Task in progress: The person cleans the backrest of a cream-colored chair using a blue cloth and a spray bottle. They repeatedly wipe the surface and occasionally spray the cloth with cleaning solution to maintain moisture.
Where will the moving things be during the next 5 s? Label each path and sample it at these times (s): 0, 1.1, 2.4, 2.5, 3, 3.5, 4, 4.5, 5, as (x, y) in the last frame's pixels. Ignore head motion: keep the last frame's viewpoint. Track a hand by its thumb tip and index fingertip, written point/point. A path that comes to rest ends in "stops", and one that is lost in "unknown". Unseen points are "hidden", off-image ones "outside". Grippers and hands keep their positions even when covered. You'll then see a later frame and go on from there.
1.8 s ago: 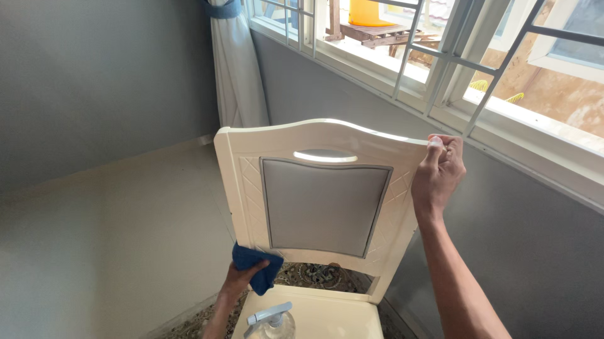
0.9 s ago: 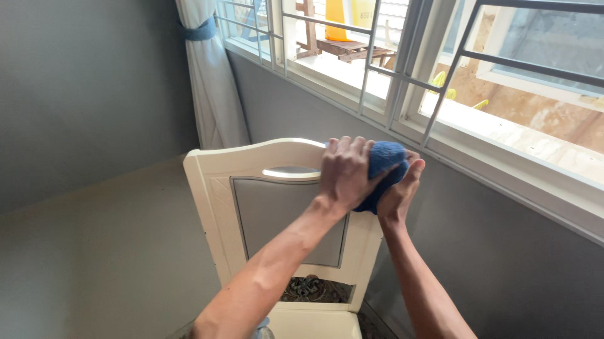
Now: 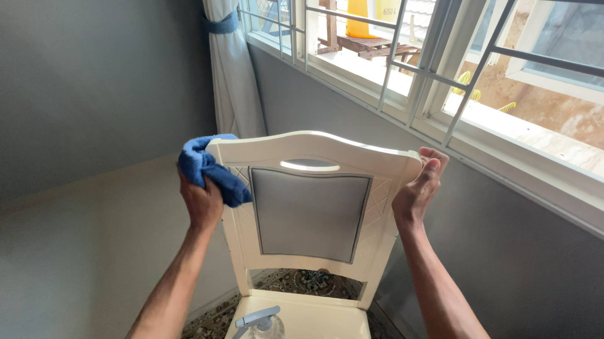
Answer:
blue cloth: (210, 169) (226, 204) (382, 185) (383, 181) (392, 242) (392, 245) (391, 201) (367, 258) (385, 170)
left hand: (207, 170)/(202, 157) (230, 204)/(232, 201) (345, 151)/(340, 139) stops
right hand: (439, 164)/(422, 153) (434, 161)/(417, 158) (390, 167)/(413, 138) (377, 174)/(414, 148) (387, 236)/(379, 232) (406, 229)/(419, 227) (387, 200)/(418, 173) (358, 258)/(376, 237) (377, 168)/(402, 149)

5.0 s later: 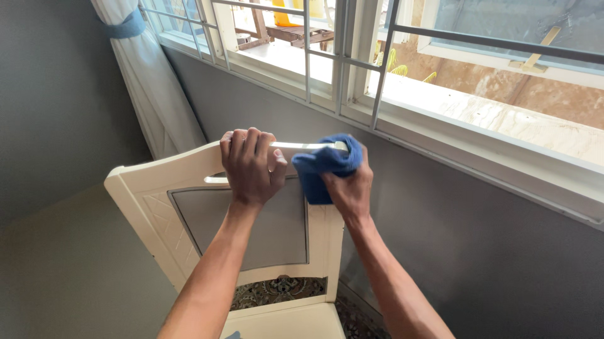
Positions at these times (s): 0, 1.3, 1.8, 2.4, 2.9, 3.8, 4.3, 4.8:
blue cloth: (326, 167) (335, 265) (348, 210) (327, 281) (324, 153) (252, 166) (147, 178) (173, 268)
left hand: (278, 152)/(270, 144) (280, 149)/(271, 145) (279, 149)/(269, 144) (275, 150)/(268, 146) (268, 153)/(266, 138) (276, 150)/(258, 130) (107, 162)/(126, 163) (174, 247)/(189, 238)
right hand: (317, 167)/(338, 142) (332, 259)/(331, 254) (353, 202)/(341, 193) (342, 254)/(329, 250) (309, 161)/(338, 138) (302, 138)/(292, 132) (319, 138)/(328, 160) (326, 138)/(330, 160)

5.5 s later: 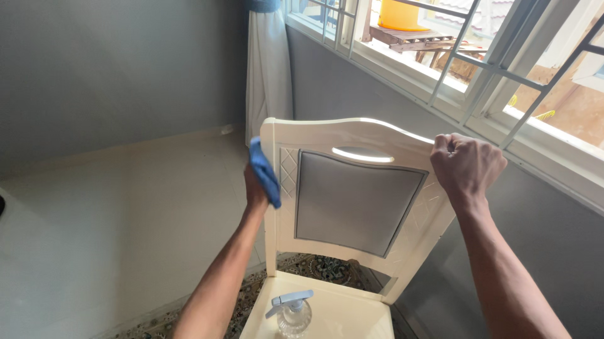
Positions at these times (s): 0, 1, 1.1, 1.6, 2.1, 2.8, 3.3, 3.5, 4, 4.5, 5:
blue cloth: (265, 173) (270, 217) (270, 178) (266, 255) (274, 120) (443, 155) (297, 133) (316, 135) (415, 156) (267, 137) (430, 161)
left hand: (250, 161)/(262, 154) (274, 217)/(271, 213) (273, 178)/(271, 173) (274, 255)/(268, 245) (282, 121)/(270, 110) (445, 143)/(434, 153) (282, 133)/(290, 100) (333, 149)/(331, 108) (422, 176)/(448, 136) (288, 147)/(282, 109) (448, 184)/(473, 143)
right hand: (448, 139)/(446, 155) (447, 139)/(444, 155) (446, 139)/(444, 155) (445, 138)/(441, 156) (446, 142)/(444, 155) (512, 150)/(486, 135) (483, 155)/(468, 152) (494, 161)/(465, 151) (497, 169)/(465, 151) (497, 166)/(458, 152) (504, 168)/(477, 145)

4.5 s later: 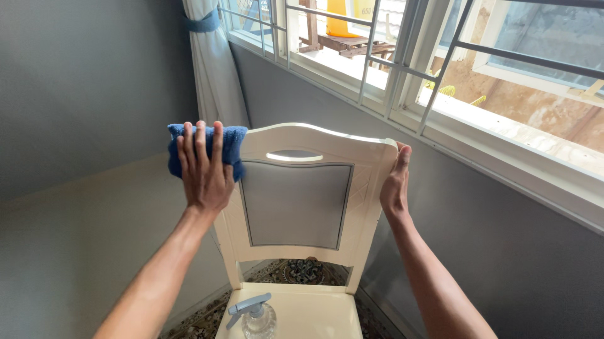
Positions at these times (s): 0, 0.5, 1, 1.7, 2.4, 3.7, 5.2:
blue cloth: (208, 151) (356, 156) (230, 150) (371, 150) (371, 169) (366, 184) (366, 186)
left hand: (231, 158)/(217, 124) (376, 174)/(385, 136) (237, 165)/(237, 129) (344, 203)/(369, 189) (361, 145)/(382, 128) (347, 139)/(345, 132) (348, 141)/(342, 131)
right hand: (410, 153)/(385, 145) (414, 154)/(399, 137) (408, 159)/(395, 141) (380, 172)/(411, 151) (347, 173)/(404, 141) (393, 173)/(368, 172) (388, 180)/(373, 176)

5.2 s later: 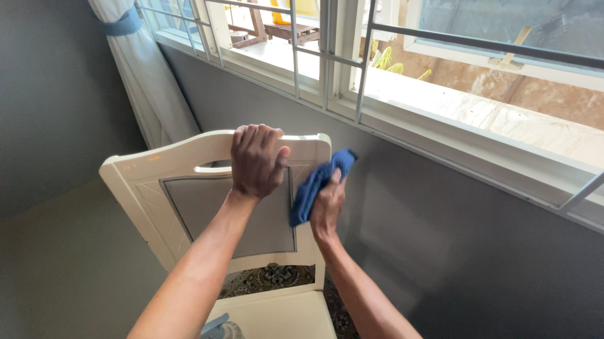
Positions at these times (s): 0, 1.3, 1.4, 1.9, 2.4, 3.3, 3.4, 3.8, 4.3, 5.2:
blue cloth: (318, 186) (170, 186) (159, 184) (179, 271) (170, 265) (180, 231) (200, 260) (173, 216) (191, 269) (186, 245)
left hand: (286, 146)/(280, 136) (182, 147)/(166, 150) (170, 153)/(155, 142) (185, 277)/(161, 263) (182, 257)/(162, 240) (209, 245)/(205, 222) (225, 272)/(224, 249) (202, 213)/(191, 193) (217, 274)/(211, 263) (206, 249)/(200, 238)
right hand: (338, 177)/(325, 175) (314, 135)/(313, 142) (315, 136)/(314, 142) (316, 139)/(315, 144) (319, 141)/(316, 146) (322, 140)/(318, 146) (321, 139)/(317, 144) stops

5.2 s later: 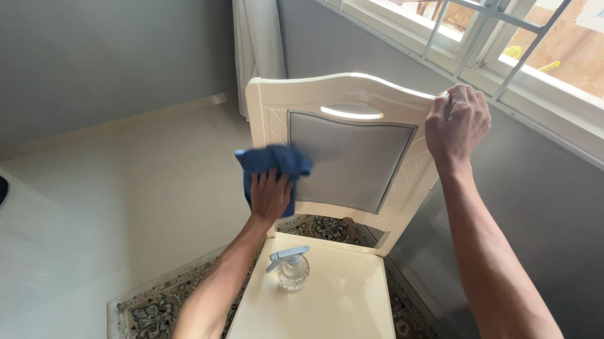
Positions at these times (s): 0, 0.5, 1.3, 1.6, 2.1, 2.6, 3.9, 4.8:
blue cloth: (273, 176) (279, 165) (340, 107) (343, 118) (406, 128) (411, 127) (406, 153) (421, 126)
left hand: (289, 185)/(285, 174) (302, 175)/(301, 150) (378, 93)/(374, 57) (376, 113)/(386, 79) (454, 122)/(462, 81) (367, 75)/(381, 45) (373, 91)/(373, 74) (375, 89)/(375, 72)
right hand: (449, 96)/(445, 97) (450, 97)/(443, 102) (464, 93)/(445, 103) (468, 95)/(442, 101) (506, 90)/(462, 71) (380, 127)/(411, 74) (409, 132)/(441, 117) (428, 88)/(439, 91)

